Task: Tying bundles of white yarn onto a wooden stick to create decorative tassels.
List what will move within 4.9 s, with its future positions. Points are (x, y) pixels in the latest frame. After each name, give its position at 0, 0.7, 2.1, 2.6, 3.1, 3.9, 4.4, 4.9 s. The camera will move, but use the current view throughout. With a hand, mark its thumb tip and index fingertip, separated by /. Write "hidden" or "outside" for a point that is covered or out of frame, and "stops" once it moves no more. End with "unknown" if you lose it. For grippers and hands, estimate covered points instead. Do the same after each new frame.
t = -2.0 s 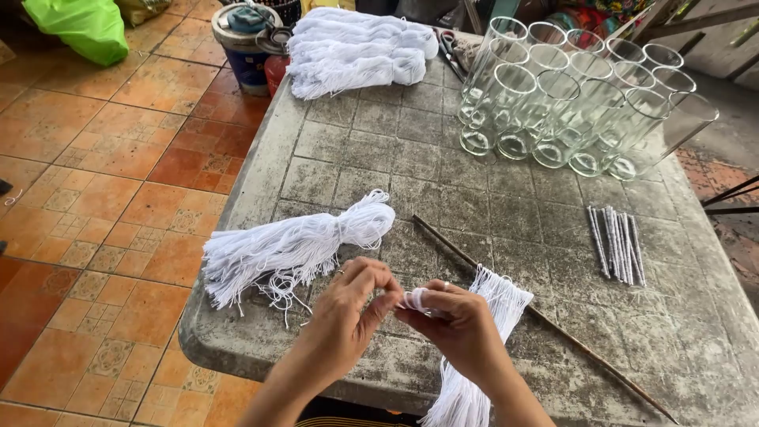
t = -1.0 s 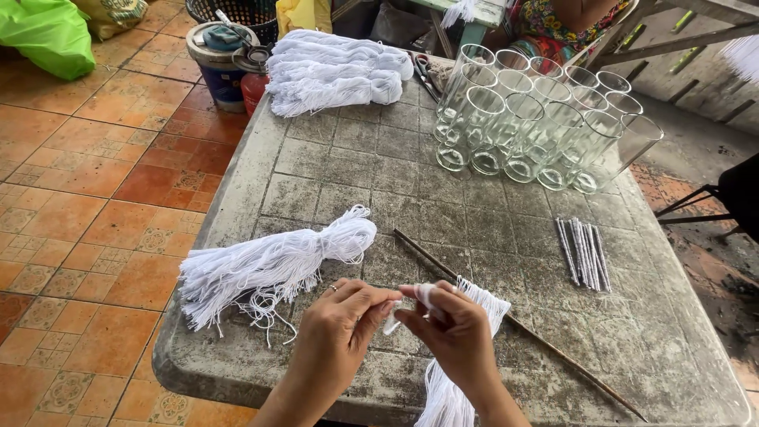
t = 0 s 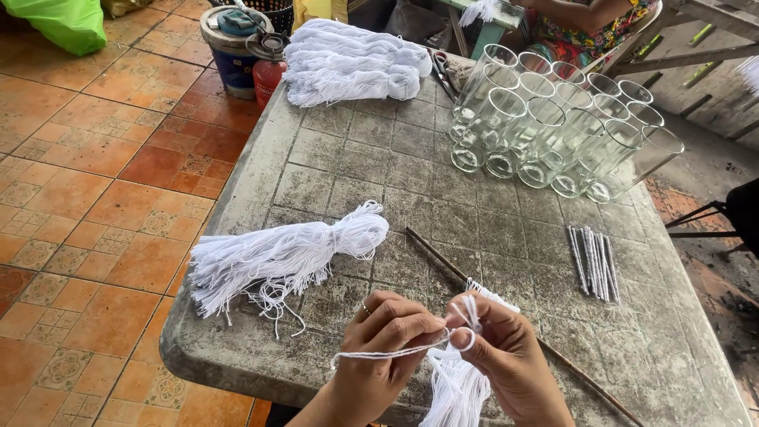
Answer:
small bunch of white yarn strands: (463, 323) (466, 307) (439, 325) (438, 334) (454, 329) (464, 318) (462, 313) (458, 318)
left hand: (438, 335)/(439, 324) (451, 327)/(448, 326) (422, 311)/(425, 321) (417, 304)/(416, 320) (452, 323)/(435, 330) (454, 333)/(446, 329) (452, 325)/(447, 319) (443, 327)/(439, 323)
right hand: (456, 337)/(450, 327) (456, 316)/(449, 309) (449, 322)/(435, 312) (446, 322)/(432, 324) (444, 333)/(447, 327) (496, 303)/(450, 284) (487, 302)/(436, 285) (473, 304)/(438, 287)

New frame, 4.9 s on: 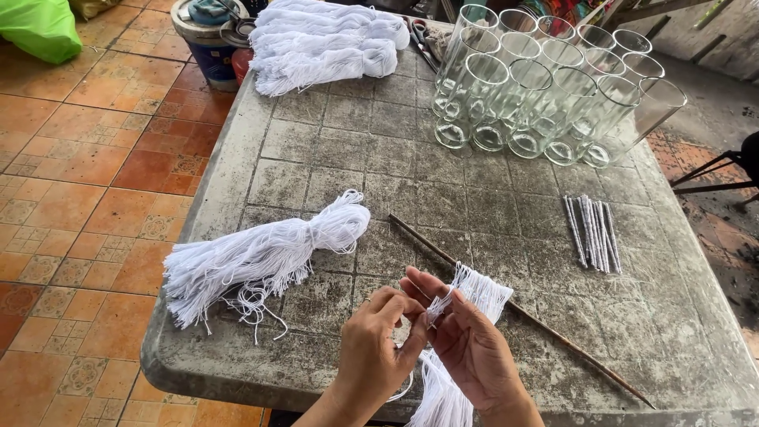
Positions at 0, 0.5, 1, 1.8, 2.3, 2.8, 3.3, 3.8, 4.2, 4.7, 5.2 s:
tied bundle of white yarn: (263, 250) (263, 250) (263, 250) (248, 248) (255, 250) (265, 253) stops
small bunch of white yarn strands: (439, 306) (426, 314) (431, 286) (379, 261) (398, 274) (460, 287) (528, 277) (358, 298) (368, 296) (371, 297) (360, 309)
left hand: (424, 318)/(421, 313) (423, 329)/(418, 311) (380, 320)/(378, 337) (319, 241)/(327, 232) (324, 246)/(330, 236) (413, 289)/(437, 265) (341, 310)/(347, 293) (320, 311)/(316, 300) (332, 323)/(330, 311) (323, 326)/(319, 324) (324, 357)/(319, 348)
right hand: (453, 292)/(417, 274) (430, 302)/(408, 296) (434, 240)/(423, 235) (365, 243)/(371, 244) (384, 288)/(381, 284) (436, 311)/(443, 313) (511, 282)/(515, 274) (347, 315)/(350, 297) (360, 314)/(362, 308) (362, 314)/(367, 306) (353, 326)/(354, 317)

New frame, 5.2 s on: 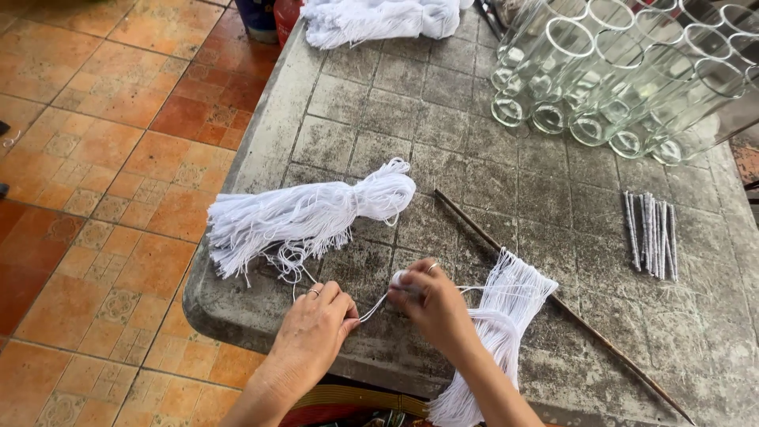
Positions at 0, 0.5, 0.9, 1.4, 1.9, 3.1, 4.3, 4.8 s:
small bunch of white yarn strands: (400, 282) (441, 296) (449, 301) (465, 294) (648, 291) (519, 285) (517, 282) (506, 290)
left hand: (359, 326)/(354, 316) (421, 301)/(419, 296) (448, 314)/(443, 302) (472, 333)/(478, 302) (390, 284)/(394, 282) (434, 277)/(432, 274) (492, 344)/(479, 350) (482, 296)/(479, 293)
right hand: (392, 299)/(393, 290) (423, 310)/(431, 320) (431, 316)/(431, 308) (450, 308)/(458, 309) (605, 280)/(616, 281) (499, 293)/(496, 288) (494, 286)/(499, 286) (489, 302)/(493, 299)

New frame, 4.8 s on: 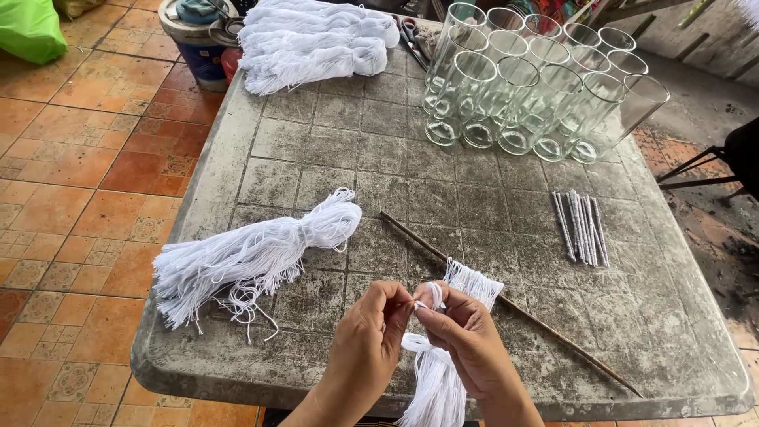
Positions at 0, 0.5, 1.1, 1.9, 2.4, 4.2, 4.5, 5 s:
wooden stick with white yarn fringe: (508, 302) (508, 302) (508, 302) (508, 302) (500, 289) (526, 340) (542, 368) (521, 309)
small bunch of white yarn strands: (432, 299) (437, 303) (431, 315) (445, 315) (515, 390) (551, 327) (487, 334) hidden
left hand: (410, 307)/(408, 305) (418, 310)/(418, 312) (394, 297)/(398, 308) (428, 312)/(420, 305) (443, 265)/(448, 255) (428, 320)/(467, 288) (470, 363)/(498, 305) (459, 297)/(464, 288)
right hand: (419, 313)/(423, 309) (430, 300)/(435, 311) (424, 311)/(425, 315) (449, 322)/(433, 315) (541, 412)/(499, 421) (513, 378)/(521, 327) (468, 367)/(467, 358) unknown

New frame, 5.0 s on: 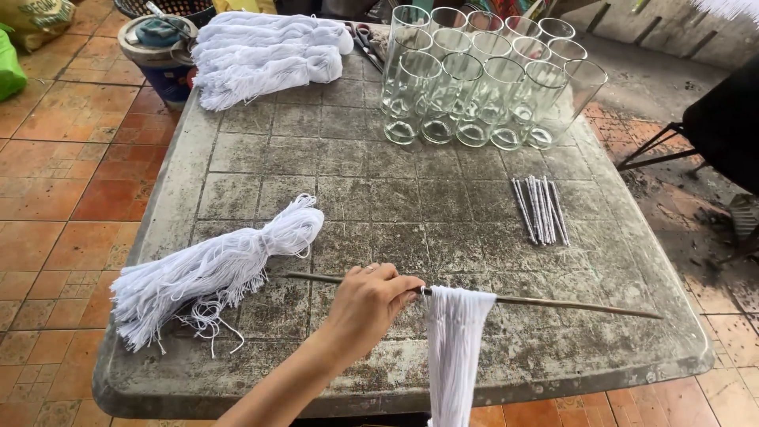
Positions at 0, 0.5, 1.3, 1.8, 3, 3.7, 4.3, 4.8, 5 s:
wooden stick with white yarn fringe: (474, 297) (455, 272) (362, 304) (417, 316) (487, 275) (466, 272) (441, 290) (480, 297) (503, 305)
small bunch of white yarn strands: hidden hidden (552, 342) (531, 347) hidden (499, 328) (553, 361) (565, 348) (565, 335)
left hand: (412, 291)/(417, 282) (396, 278)/(401, 267) (328, 299)/(310, 296) (382, 316)/(369, 304) (431, 273)/(436, 263) (422, 272)/(408, 265) (411, 280)/(397, 273) (440, 298)/(430, 286) (455, 302)/(450, 295)

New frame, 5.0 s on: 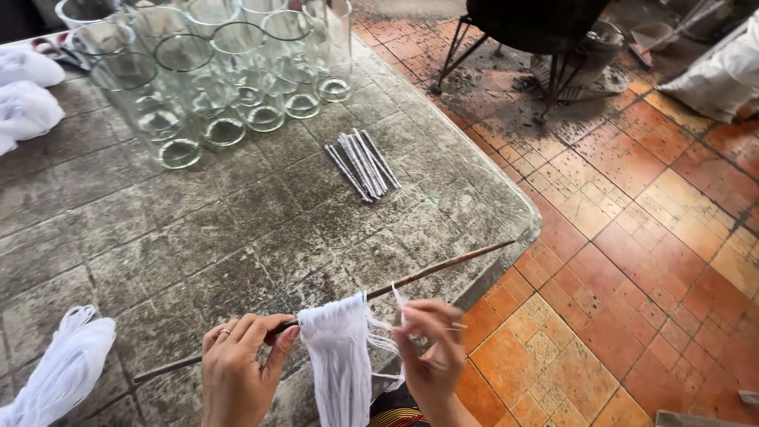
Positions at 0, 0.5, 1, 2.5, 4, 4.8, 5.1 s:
wooden stick with white yarn fringe: (334, 310) (289, 366) (270, 325) (186, 404) stops
tied bundle of white yarn: (57, 377) (57, 377) (57, 377) outside outside hidden hidden
left hand: (292, 332)/(287, 324) (278, 359)/(273, 341) (281, 315)/(278, 305) outside outside outside outside
right hand: (399, 323)/(405, 312) (366, 372)/(350, 310) outside (147, 390)/(145, 356) (149, 419)/(142, 385) outside outside

